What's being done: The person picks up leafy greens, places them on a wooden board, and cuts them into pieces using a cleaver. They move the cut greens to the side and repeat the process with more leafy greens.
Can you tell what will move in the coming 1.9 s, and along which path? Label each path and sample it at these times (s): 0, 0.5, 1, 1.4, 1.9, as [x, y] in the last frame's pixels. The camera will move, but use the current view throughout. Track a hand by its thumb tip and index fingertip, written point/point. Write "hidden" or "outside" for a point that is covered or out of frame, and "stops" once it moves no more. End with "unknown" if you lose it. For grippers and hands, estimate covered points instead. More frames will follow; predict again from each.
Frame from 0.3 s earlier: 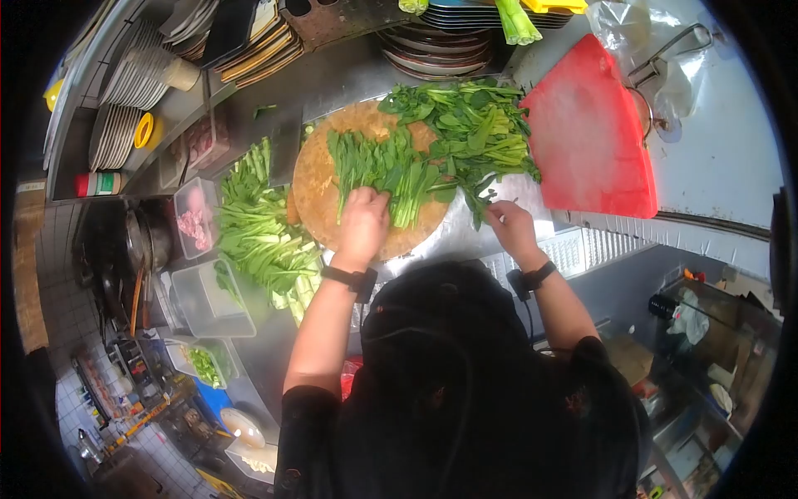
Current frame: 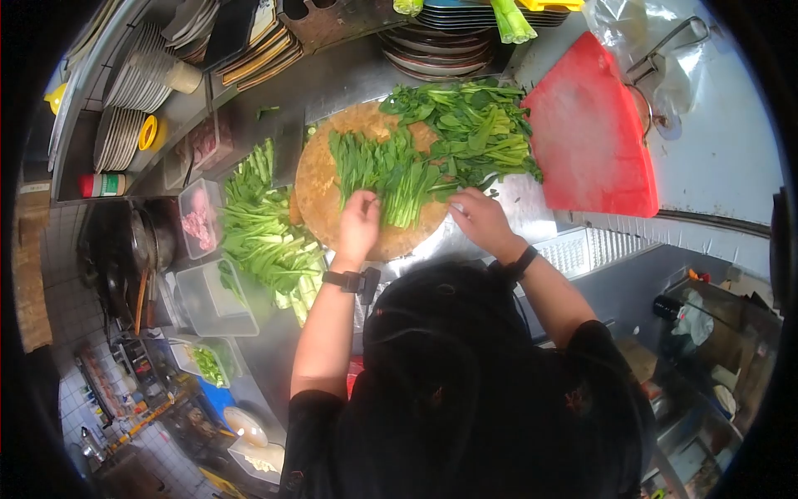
bunch of trimmed leafy green stalks: [387, 175] [380, 182] [389, 169] [385, 165] [369, 160]
left hand: [377, 203]/[376, 199] [305, 191]/[257, 184] [417, 214]/[359, 170] [398, 203]/[352, 166] [374, 194]/[334, 171]
right hand: [452, 209]/[452, 203] [453, 218]/[450, 210] [478, 225]/[475, 218] [479, 219]/[477, 213] [487, 212]/[482, 207]

